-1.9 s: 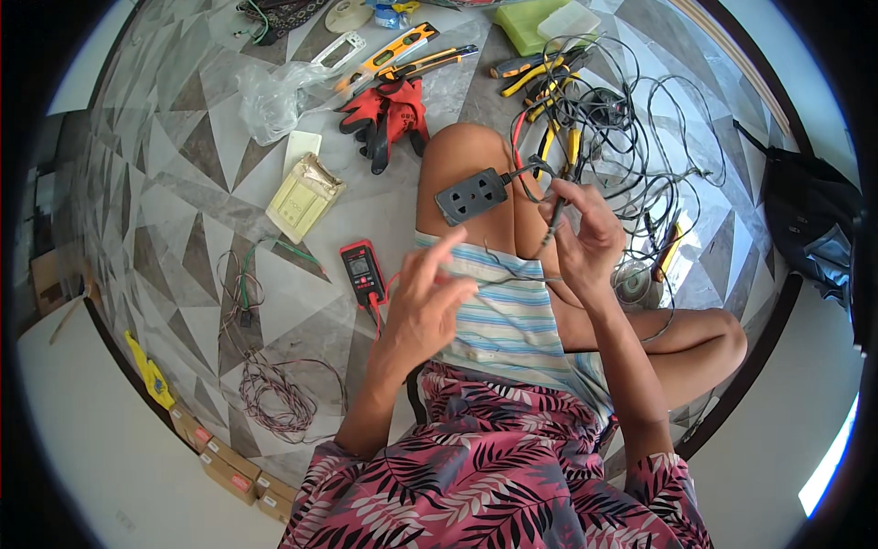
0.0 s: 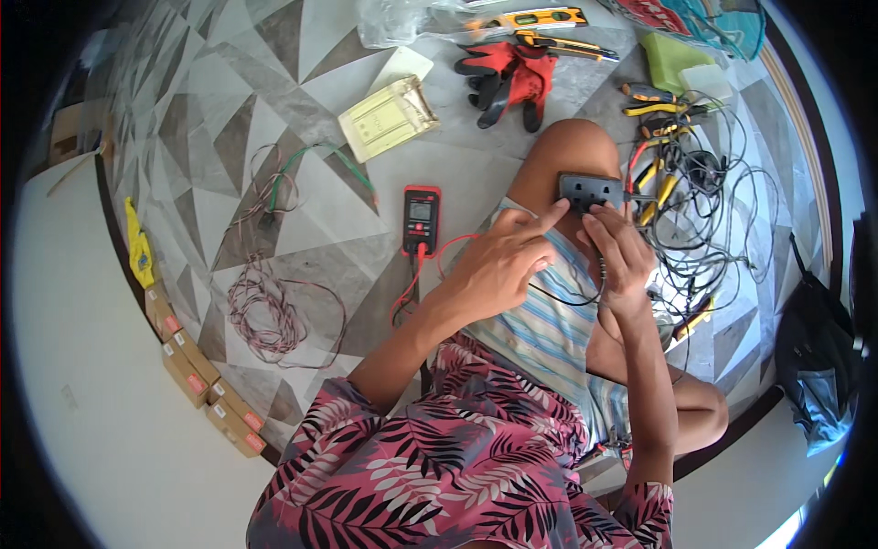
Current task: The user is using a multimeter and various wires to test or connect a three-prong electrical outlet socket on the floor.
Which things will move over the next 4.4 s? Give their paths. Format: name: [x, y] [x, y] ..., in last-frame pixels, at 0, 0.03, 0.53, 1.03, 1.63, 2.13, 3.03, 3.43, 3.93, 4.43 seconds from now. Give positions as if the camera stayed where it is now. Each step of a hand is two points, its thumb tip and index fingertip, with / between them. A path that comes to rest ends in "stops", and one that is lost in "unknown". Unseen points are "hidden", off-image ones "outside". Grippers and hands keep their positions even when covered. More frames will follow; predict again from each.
black multimeter probe with lead: [599, 255] [598, 256] [597, 258] [605, 255] [609, 254] [632, 184] [616, 172] [616, 176] [590, 202] [591, 228]
right hand: [582, 234]/[588, 216] [580, 233]/[586, 216] [580, 243]/[587, 224] [590, 233]/[593, 216] [593, 232]/[596, 218] [607, 183]/[609, 179] [601, 179]/[602, 175] [597, 184]/[600, 178] [591, 196]/[585, 184] [598, 217]/[585, 197]

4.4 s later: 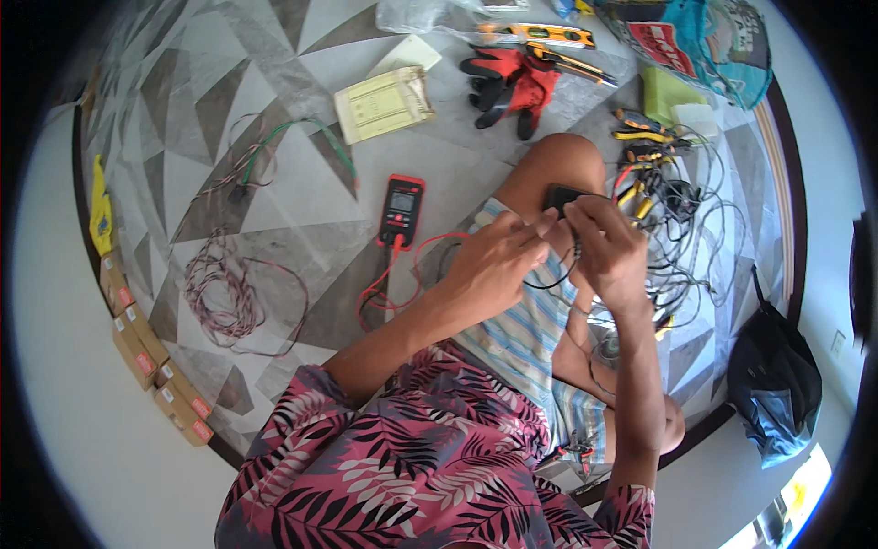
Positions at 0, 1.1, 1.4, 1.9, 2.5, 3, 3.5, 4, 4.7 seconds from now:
black multimeter probe with lead: [575, 237] [578, 240] [578, 241] [575, 241] [576, 241] [576, 241] [577, 240] [579, 240] [618, 257]

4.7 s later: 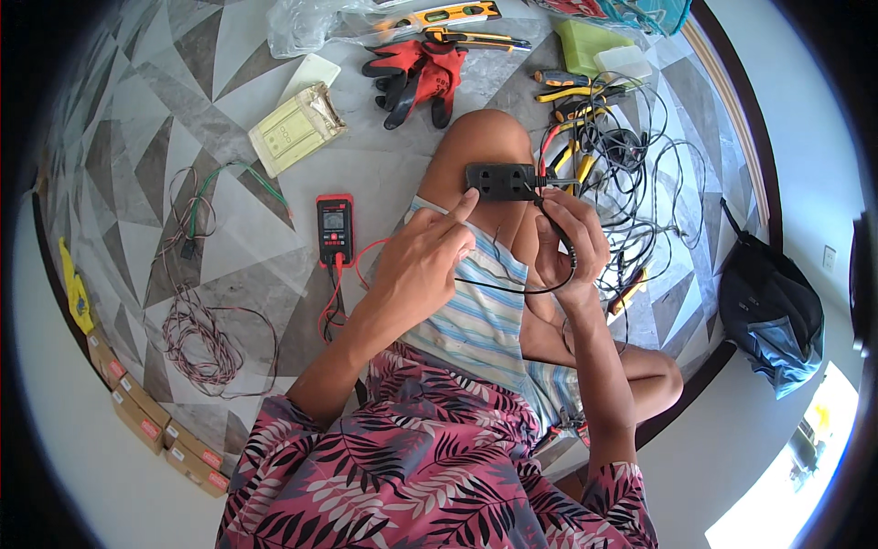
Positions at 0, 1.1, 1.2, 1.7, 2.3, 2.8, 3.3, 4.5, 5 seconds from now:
black outlet socket block: [499, 183] [500, 185] [499, 186] [501, 182] [497, 182] [506, 181] [500, 184] [503, 180] [511, 165]
black multimeter probe with lead: [556, 225] [544, 164] [545, 165] [545, 207] [541, 224] [549, 217] [549, 237] [538, 227] [544, 216]
thin dark cord with stripped ends: [505, 269] [505, 269] [505, 269] [505, 269] [505, 269] [505, 269] [505, 269] [505, 269] [502, 229]
left hand: [454, 253]/[470, 236] [456, 261]/[462, 256] [456, 261]/[462, 256] [459, 257]/[463, 254] [458, 253]/[482, 208] [468, 239]/[482, 194] [459, 241]/[474, 194] [467, 243]/[483, 192] [466, 211]/[486, 188]
right hand: [542, 214]/[547, 201] [533, 173]/[527, 165] [534, 175]/[527, 166] [532, 191]/[531, 179] [523, 204]/[528, 186] [532, 200]/[534, 184] [534, 223]/[539, 208] [527, 214]/[529, 198] [530, 200]/[532, 185]

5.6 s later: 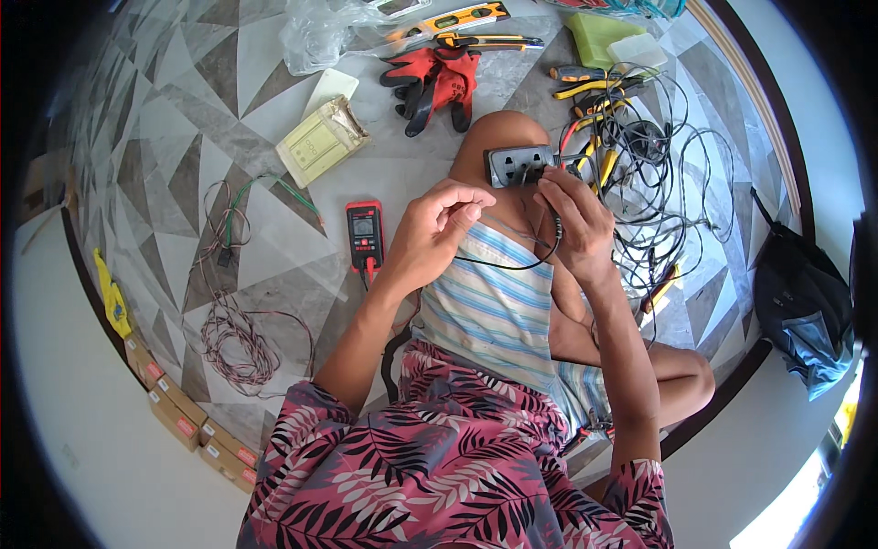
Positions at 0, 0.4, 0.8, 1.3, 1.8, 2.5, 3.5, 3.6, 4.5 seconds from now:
left hand: [482, 210]/[485, 202] [470, 212]/[469, 201] [462, 220]/[460, 209] [481, 199]/[477, 187] [492, 194]/[486, 181] [492, 193]/[487, 180] [501, 190]/[498, 185] [500, 189]/[498, 184] [487, 184]/[492, 176]

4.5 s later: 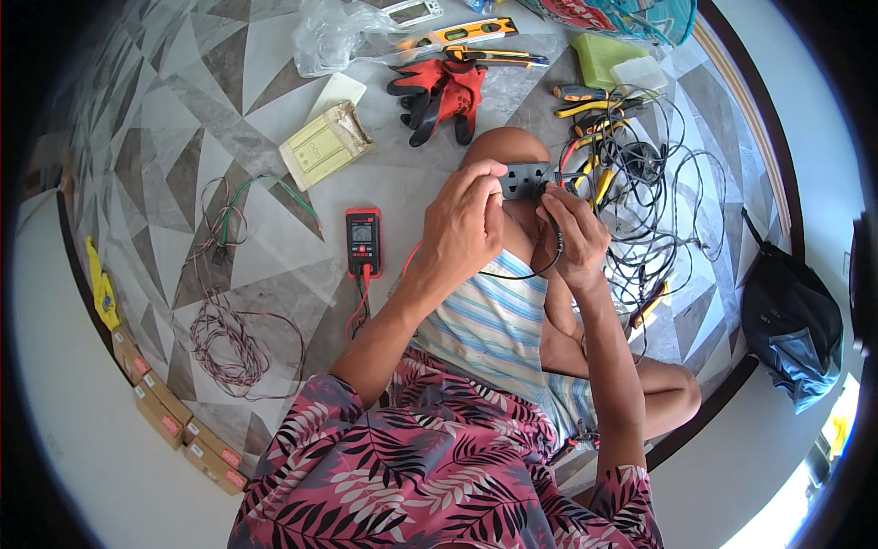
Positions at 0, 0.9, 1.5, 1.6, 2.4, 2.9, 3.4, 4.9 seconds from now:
black multimeter probe with lead: [556, 229] [563, 224] [550, 234] [551, 234] [545, 229] [569, 233] [536, 238] [550, 235]
left hand: [491, 197]/[497, 190] [502, 196]/[503, 191] [492, 207]/[494, 199] [492, 206]/[494, 198] [497, 211]/[496, 207] [492, 217]/[494, 212] stops
right hand: [543, 212]/[547, 197] [550, 208]/[554, 194] [540, 217]/[542, 203] [540, 217]/[542, 202] [547, 221]/[541, 198] [547, 222]/[558, 203] [524, 224]/[526, 205] [526, 220]/[535, 201]

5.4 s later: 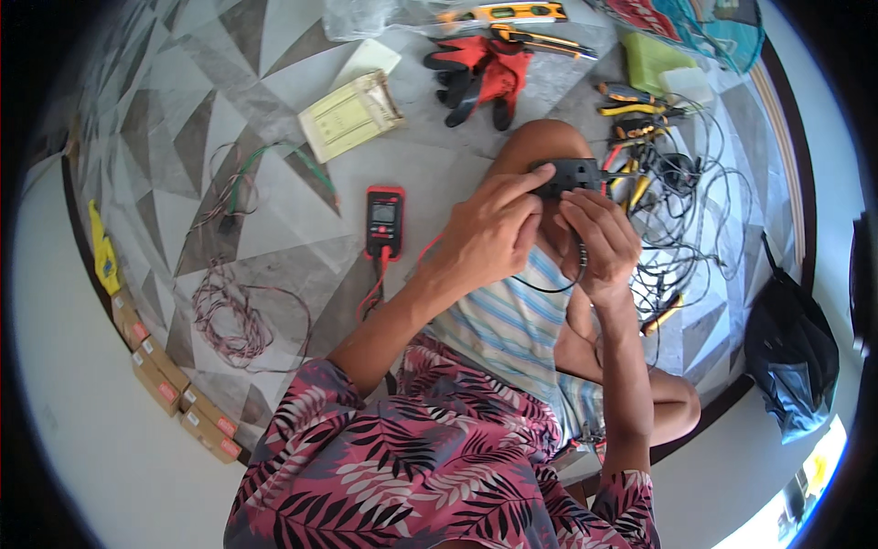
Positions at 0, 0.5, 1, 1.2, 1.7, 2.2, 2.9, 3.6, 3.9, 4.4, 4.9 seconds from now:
black multimeter probe with lead: [578, 240] [576, 240] [570, 241] [586, 283] [533, 262] [527, 276] [544, 267] [538, 266] [542, 268] [549, 274] [550, 277]
thin dark cord with stripped ends: [551, 244] [549, 244] [546, 244] [547, 244] [555, 235] [541, 244] [534, 239] [534, 247] [535, 248] [536, 249] [540, 254]
left hand: [527, 217]/[529, 215] [524, 218]/[528, 215] [523, 217]/[526, 212] [524, 219]/[523, 215] [510, 229]/[512, 221] [548, 235]/[545, 230] [531, 230]/[525, 215] [531, 234]/[534, 219] [535, 235]/[533, 219] [531, 234]/[528, 229] [525, 232]/[524, 230]
right hand: [561, 219]/[567, 204] [558, 220]/[565, 203] [556, 220]/[564, 205] [563, 242]/[575, 234] [532, 263]/[531, 241] [515, 271]/[515, 247] [539, 267]/[538, 241] [542, 269]/[536, 243] [545, 273]/[537, 244] [545, 276]/[543, 245] [548, 284]/[548, 251]

